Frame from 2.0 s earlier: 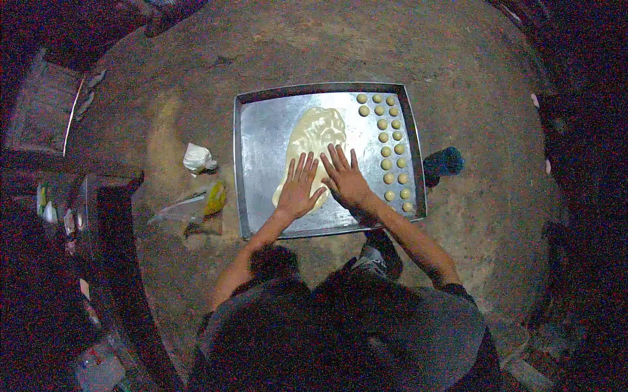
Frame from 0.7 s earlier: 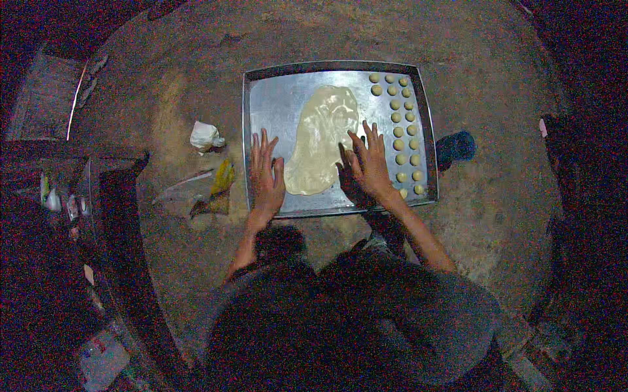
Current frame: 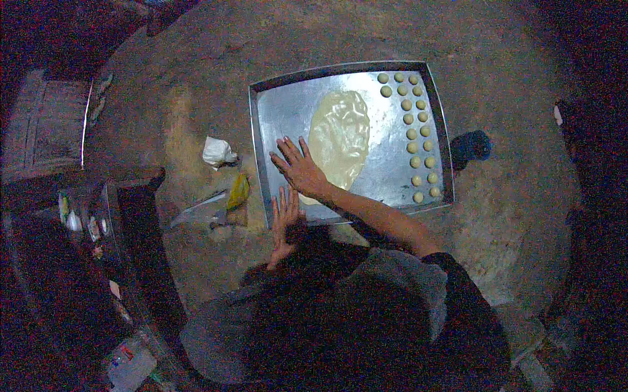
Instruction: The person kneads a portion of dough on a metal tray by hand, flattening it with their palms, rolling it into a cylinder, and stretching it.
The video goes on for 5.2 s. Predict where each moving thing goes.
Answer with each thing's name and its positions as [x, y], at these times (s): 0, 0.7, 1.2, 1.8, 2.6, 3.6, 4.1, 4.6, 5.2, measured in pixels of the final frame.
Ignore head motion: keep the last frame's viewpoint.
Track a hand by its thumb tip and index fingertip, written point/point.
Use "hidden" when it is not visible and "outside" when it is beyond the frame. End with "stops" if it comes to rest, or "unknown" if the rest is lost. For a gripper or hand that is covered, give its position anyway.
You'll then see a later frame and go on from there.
left hand: [303, 210]/[295, 190] [300, 204]/[293, 183] [298, 207]/[292, 186] [329, 116]/[330, 104] [341, 99]/[343, 84] [330, 99]/[336, 86] [330, 101]/[333, 88] [331, 112]/[333, 95] [334, 117]/[335, 99]
right hand: [285, 169]/[273, 151] [286, 145]/[279, 128] [312, 130]/[311, 111] [362, 110]/[353, 88] [355, 100]/[352, 85] [353, 103]/[350, 90] [355, 102]/[354, 92] [352, 118]/[348, 100] [347, 124]/[347, 105]

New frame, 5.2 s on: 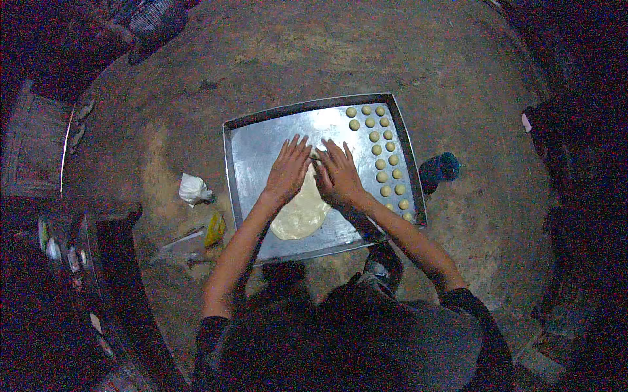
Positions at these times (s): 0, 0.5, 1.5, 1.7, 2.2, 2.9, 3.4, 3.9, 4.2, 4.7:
large piece of pale dough: [304, 196] [305, 193] [304, 201] [302, 204] [300, 208] [293, 221] [292, 229] [292, 233] [292, 236] [292, 239]
left hand: [309, 163]/[310, 145] [304, 181]/[305, 165] [300, 196]/[299, 175] [296, 205]/[295, 185] [292, 221]/[293, 201] [283, 237]/[284, 218] [284, 238]/[288, 220] [281, 239]/[287, 223] [279, 243]/[288, 225] [277, 249]/[285, 230]
right hand: [321, 169]/[321, 150] [318, 193]/[315, 175] [311, 204]/[311, 181] [316, 214]/[313, 192] [307, 239]/[306, 213] [302, 250]/[296, 231] [301, 245]/[296, 229] [301, 243]/[298, 228] [300, 246]/[299, 228] [298, 250]/[298, 232]

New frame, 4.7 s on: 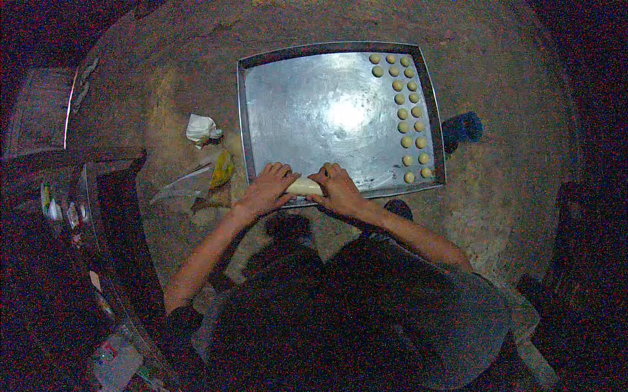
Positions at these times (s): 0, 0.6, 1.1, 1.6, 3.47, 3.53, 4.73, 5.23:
large piece of pale dough: [304, 186] [304, 191] [310, 182] [323, 153] [319, 160] [320, 159] stops
left hand: [288, 196]/[297, 175] [291, 201]/[297, 183] [297, 189]/[303, 172] [314, 165]/[313, 138] [309, 149]/[296, 123] [308, 150]/[294, 124] [303, 131]/[291, 112] [306, 140]/[296, 119]
right hand: [311, 198]/[311, 178] [310, 201]/[312, 183] [312, 198]/[313, 176] [337, 158]/[333, 135] [328, 148]/[335, 118] [330, 150]/[338, 118] [342, 123]/[346, 103] [352, 129]/[354, 111]

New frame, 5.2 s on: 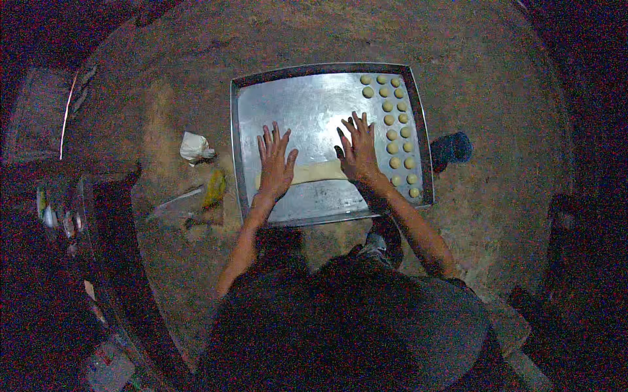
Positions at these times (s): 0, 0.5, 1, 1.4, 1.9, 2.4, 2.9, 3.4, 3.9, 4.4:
large piece of pale dough: [315, 171] [311, 170] [311, 173] [310, 174] [325, 154] [324, 143] [327, 180] [312, 168] [299, 159] [341, 182]
left hand: [297, 150]/[287, 129] [306, 180]/[309, 158] [320, 181]/[319, 162] [318, 179]/[314, 168] [329, 155]/[333, 115] [303, 123]/[295, 92] [297, 158]/[319, 177] [286, 121]/[306, 122] [246, 98]/[263, 93] [349, 198]/[360, 155]
right hand: [343, 139]/[345, 120] [332, 176]/[330, 153] [326, 184]/[329, 165] [332, 175]/[325, 155] [329, 184]/[330, 141] [320, 173]/[317, 163] [315, 173]/[311, 178] [319, 188]/[314, 189] [334, 201]/[325, 198] [363, 147]/[323, 173]

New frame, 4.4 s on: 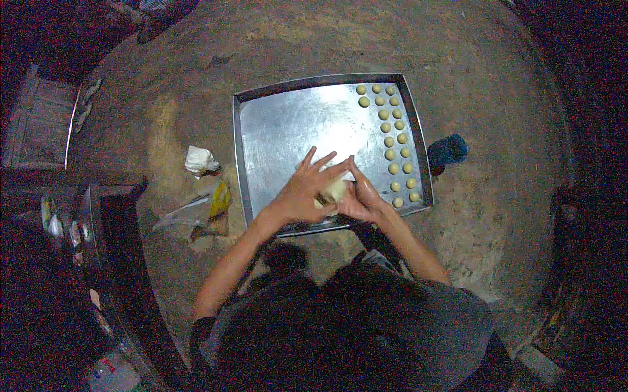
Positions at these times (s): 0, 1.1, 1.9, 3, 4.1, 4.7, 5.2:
large piece of pale dough: [334, 191] [301, 181] [333, 208] [307, 184] [306, 159] [313, 151] [312, 173]
left hand: [341, 205]/[350, 165] [258, 132]/[275, 132] [342, 221]/[344, 178] [258, 139]/[273, 136] [295, 160]/[283, 152] [294, 154]/[286, 143] [302, 153]/[300, 142]
right hand: [353, 157]/[316, 183] [315, 202]/[307, 198] [349, 176]/[320, 191] [321, 204]/[317, 196] [332, 172]/[337, 158] [306, 163]/[320, 138] [317, 165]/[311, 165]

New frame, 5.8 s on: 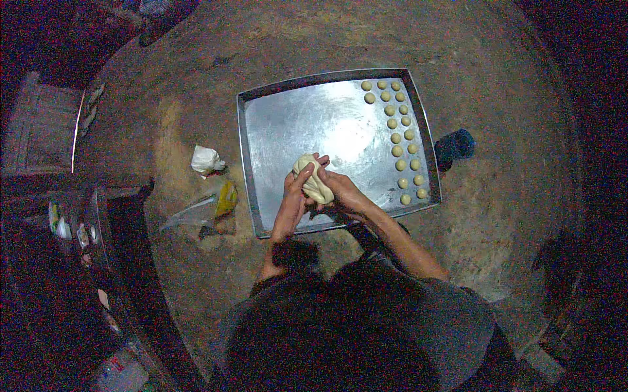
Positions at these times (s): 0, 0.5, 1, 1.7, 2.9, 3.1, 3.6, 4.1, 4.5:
large piece of pale dough: [313, 179] [310, 179] [297, 172] [340, 180] [316, 185] [313, 183] [348, 191] [339, 186] [331, 184]
left hand: [308, 163]/[316, 155] [285, 154]/[299, 147] [245, 145]/[258, 131] [354, 195]/[351, 154] [280, 156]/[301, 158] [271, 151]/[291, 152] [358, 205]/[358, 166] [324, 163]/[326, 155] [326, 169]/[327, 171]
right hand: [321, 168]/[308, 177] [322, 176]/[310, 182] [333, 180]/[321, 182] [360, 155]/[334, 173] [321, 195]/[321, 191] [326, 196]/[322, 192] [367, 165]/[338, 174] [349, 168]/[338, 174] [335, 166]/[337, 166]

